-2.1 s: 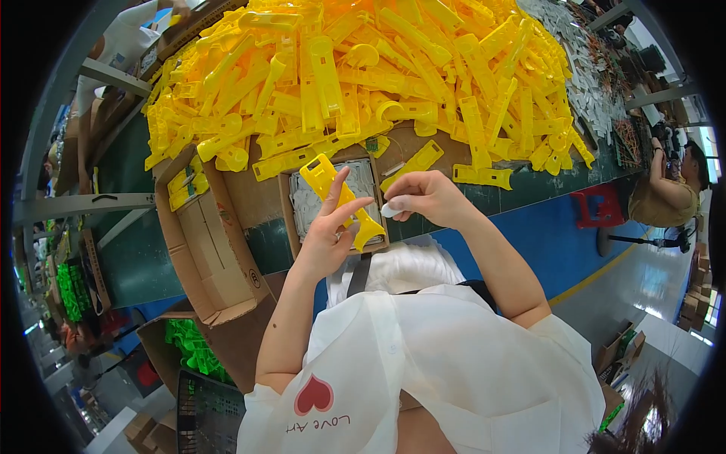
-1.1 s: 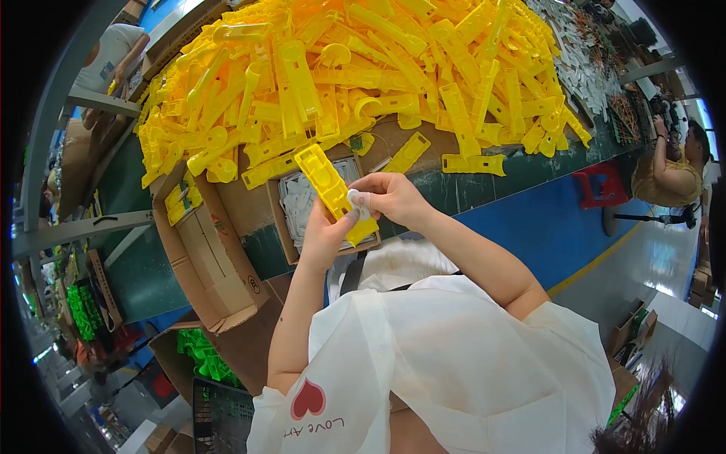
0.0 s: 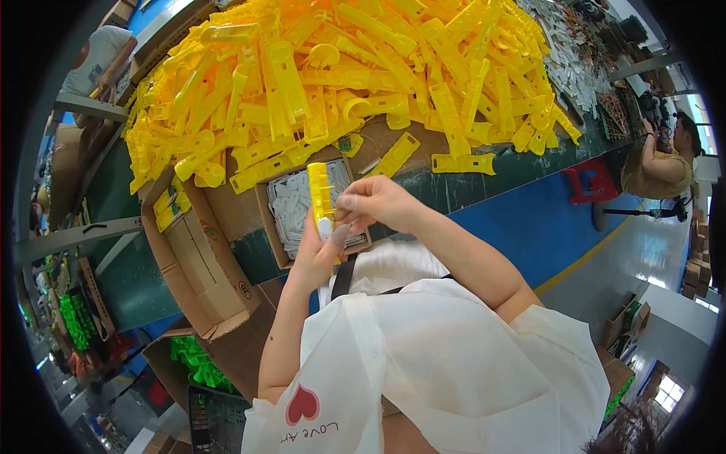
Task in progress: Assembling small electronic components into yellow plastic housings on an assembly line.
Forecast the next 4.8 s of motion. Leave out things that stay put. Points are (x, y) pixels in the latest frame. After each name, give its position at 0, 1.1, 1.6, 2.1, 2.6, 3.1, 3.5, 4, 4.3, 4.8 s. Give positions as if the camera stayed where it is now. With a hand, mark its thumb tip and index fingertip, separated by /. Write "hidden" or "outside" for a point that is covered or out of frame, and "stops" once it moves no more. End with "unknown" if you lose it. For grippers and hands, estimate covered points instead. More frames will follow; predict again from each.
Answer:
yellow plastic housing: (322, 207) (330, 168) (266, 204) (295, 206) (303, 205) (309, 197) (307, 199) (310, 201) (303, 195) (301, 200)
white plastic switch slider: (324, 228) (318, 213) hidden hidden hidden hidden (298, 230) (301, 231) (294, 228) (293, 235)
small green circuit board with wires: hidden (347, 200) (334, 208) (319, 233) (315, 238) (315, 227) (314, 228) (313, 233) (304, 231) (309, 237)
left hand: (343, 227)/(328, 203) (349, 214)/(337, 185) (323, 222)/(303, 201) (254, 203)/(304, 180) (268, 201)/(322, 193) (278, 205)/(316, 193) (290, 228)/(310, 210) (292, 231)/(312, 215) (298, 234)/(303, 208) (309, 242)/(301, 214)
right hand: (339, 201)/(340, 207) (351, 206)/(347, 195) (342, 209)/(355, 213) (329, 234)/(340, 245) (322, 246)/(333, 254) (321, 226)/(332, 237) (321, 234)/(328, 218) (319, 245)/(327, 231) (319, 244)/(321, 231) (324, 234)/(326, 236)

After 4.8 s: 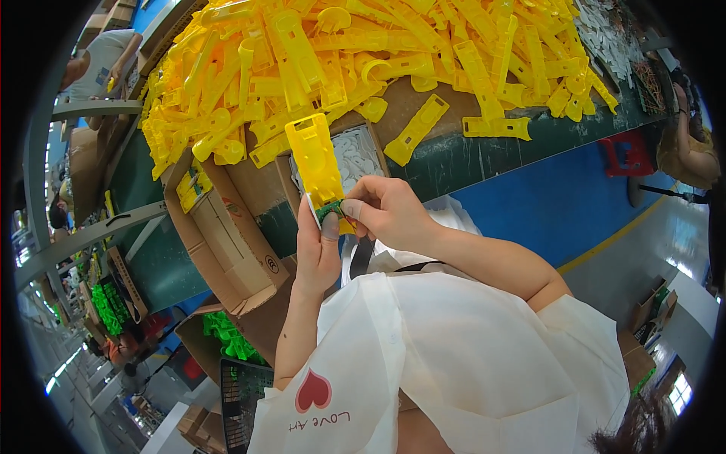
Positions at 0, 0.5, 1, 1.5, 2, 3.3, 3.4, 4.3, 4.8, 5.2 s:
yellow plastic housing: (319, 173) (314, 179) (344, 171) (316, 168) (305, 176) (238, 270) (242, 271) (243, 256) (246, 255) (237, 253)
white plastic switch slider: (312, 210) (313, 226) (335, 211) (314, 192) (310, 194) (265, 261) (269, 260) (275, 258) hidden hidden
small green circuit board with wires: (329, 211) (331, 226) (331, 210) (331, 196) (328, 198) (273, 270) (279, 267) (287, 257) (297, 257) (286, 256)
left hand: (329, 216)/(321, 187) (332, 220)/(323, 199) (351, 220)/(342, 185) (328, 199)/(330, 175) (299, 200)/(322, 175) (249, 268)/(270, 245) (254, 266)/(275, 244) (255, 263)/(291, 238) (266, 265)/(299, 237) (259, 264)/(290, 235)
right hand: (345, 208)/(348, 209) (347, 222)/(341, 206) (349, 213)/(340, 196) (350, 201)/(346, 179) (346, 199)/(339, 173) (262, 190)/(237, 190) (262, 187)/(240, 187) (281, 203)/(271, 199) (282, 200)/(273, 201) (282, 215)/(275, 212)

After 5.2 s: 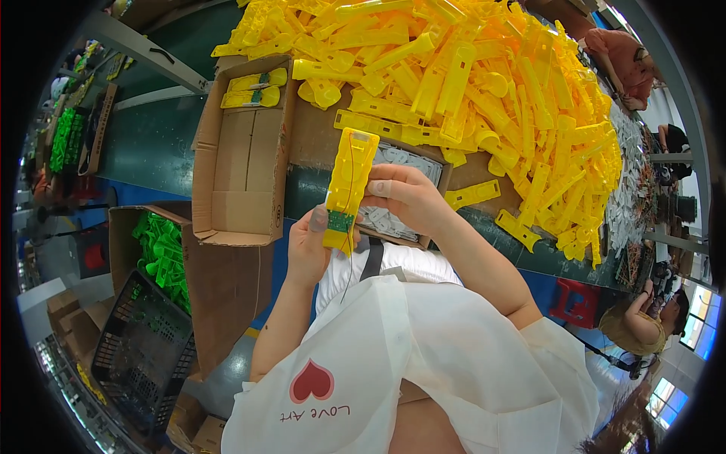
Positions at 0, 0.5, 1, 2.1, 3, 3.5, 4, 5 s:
yellow plastic housing: (349, 188) (349, 192) (247, 148) (260, 127) stops
small green circuit board with wires: (339, 221) (342, 226) (255, 151) hidden hidden hidden hidden hidden
strip of wired green circuit boards: hidden hidden hidden hidden hidden hidden (603, 65) (546, 266)
left hand: (315, 210)/(347, 206) (326, 216)/(348, 210) (240, 145)/(256, 144) (389, 171)/(385, 158) (478, 225)/(463, 216) (466, 254)/(442, 250) (470, 257)/(448, 253) (534, 279)/(540, 260)
right hand: (370, 186)/(354, 178) (370, 183)/(356, 181) (381, 193)/(385, 175) (554, 249)/(548, 243) (618, 133)/(615, 133) (606, 89)/(607, 87) (605, 78)/(605, 77) (558, 268)/(557, 245)

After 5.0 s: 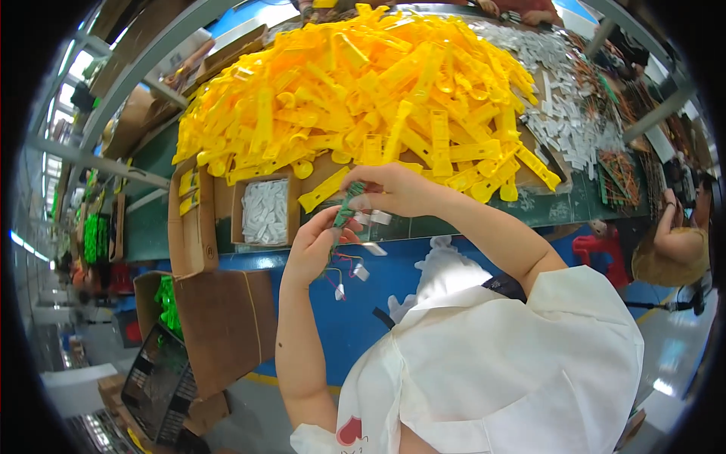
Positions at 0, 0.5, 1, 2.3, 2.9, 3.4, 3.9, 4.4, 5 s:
strip of wired green circuit boards: (345, 216) (308, 217) (304, 218) (296, 214) (243, 239) (252, 231) (294, 194) (275, 203) (281, 214)
yellow plastic housing: (324, 188) (324, 188) (324, 188) (324, 188) (305, 129) (304, 136) stops
small green circuit board with wires: hidden hidden hidden (290, 195) (286, 141) (303, 169) stops
small green circuit board with wires: hidden hidden hidden hidden hidden hidden hidden (307, 200) (324, 177)
left hand: (336, 233)/(345, 214) (315, 210)/(309, 204) (302, 215)/(306, 212) (300, 215)/(296, 211) (256, 231)/(256, 231) (252, 236)/(261, 213) (286, 201)/(292, 194) (281, 206)/(282, 194) (279, 220)/(274, 191)
right hand: (355, 209)/(344, 189) (330, 209)/(328, 201) (322, 218)/(322, 212) (317, 215)/(323, 212) (306, 140)/(308, 142) (327, 181)/(337, 175) (302, 199)/(307, 197) (296, 203)/(303, 202) (321, 183)/(330, 167)

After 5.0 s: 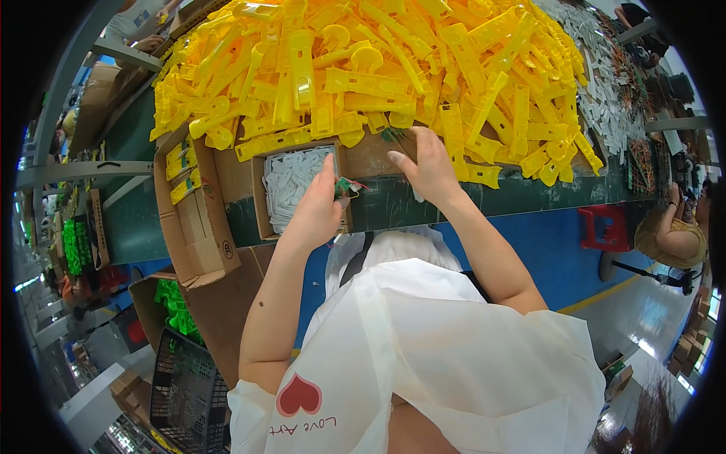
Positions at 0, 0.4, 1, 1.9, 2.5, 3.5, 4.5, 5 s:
strip of wired green circuit boards: (344, 188) (356, 183) (356, 185) (343, 183) (374, 190) hidden hidden hidden
yellow plastic housing: (270, 143) (270, 143) (270, 143) (270, 143) (270, 143) (223, 161) (291, 189) (289, 188)
left hand: (341, 197)/(330, 157) (350, 179)/(354, 165) (353, 197)/(340, 144) (349, 185)/(338, 153) (371, 195)/(371, 188) (191, 161)/(201, 153) (248, 177)/(289, 166) (275, 191)/(281, 166)
right hand: (398, 148)/(411, 128) (364, 176)/(372, 171) (365, 185)/(362, 166) (397, 143)/(404, 136) (384, 195)/(392, 187) (305, 178)/(297, 169) (279, 204)/(287, 208) (286, 206)/(290, 213)

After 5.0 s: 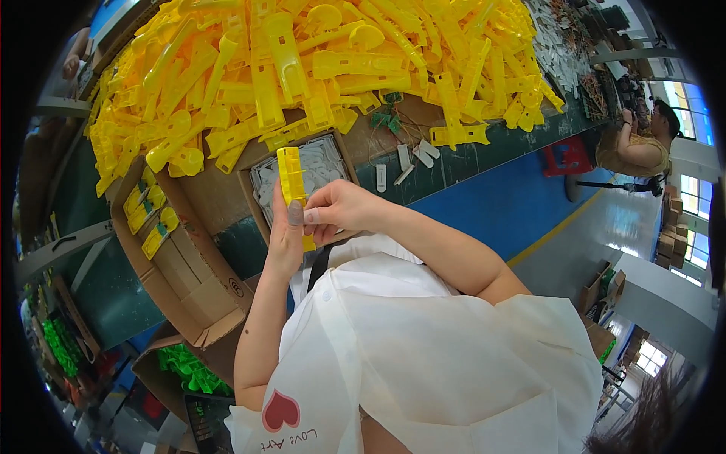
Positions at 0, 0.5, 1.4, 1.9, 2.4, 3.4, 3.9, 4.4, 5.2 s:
yellow plastic housing: (294, 195) (268, 171) (252, 145) (282, 160) (290, 156) (280, 158) (277, 170) (295, 168) (279, 168)
white plastic switch slider: (297, 213) (287, 208) (262, 194) (266, 195) (269, 195) (264, 204) (263, 224) (279, 219) (271, 203)
small green circuit board with wires: hidden (376, 123) (307, 159) (286, 210) (288, 192) (283, 204) (282, 225) (295, 222) (289, 200)
left hand: (292, 202)/(279, 173) (301, 193)/(280, 167) (293, 164)/(273, 147) (236, 166)/(286, 147) (261, 193)/(282, 171) (283, 209)/(273, 178) (281, 223)/(273, 203) (294, 224)/(287, 195) (285, 208)/(287, 181)
right hand: (302, 216)/(306, 222) (383, 128)/(378, 114) (314, 164)/(326, 167) (298, 214)/(311, 218) (298, 197)/(309, 183) (304, 201)/(300, 197) (298, 219)/(287, 195) (311, 217)/(294, 200) (301, 205)/(304, 169)

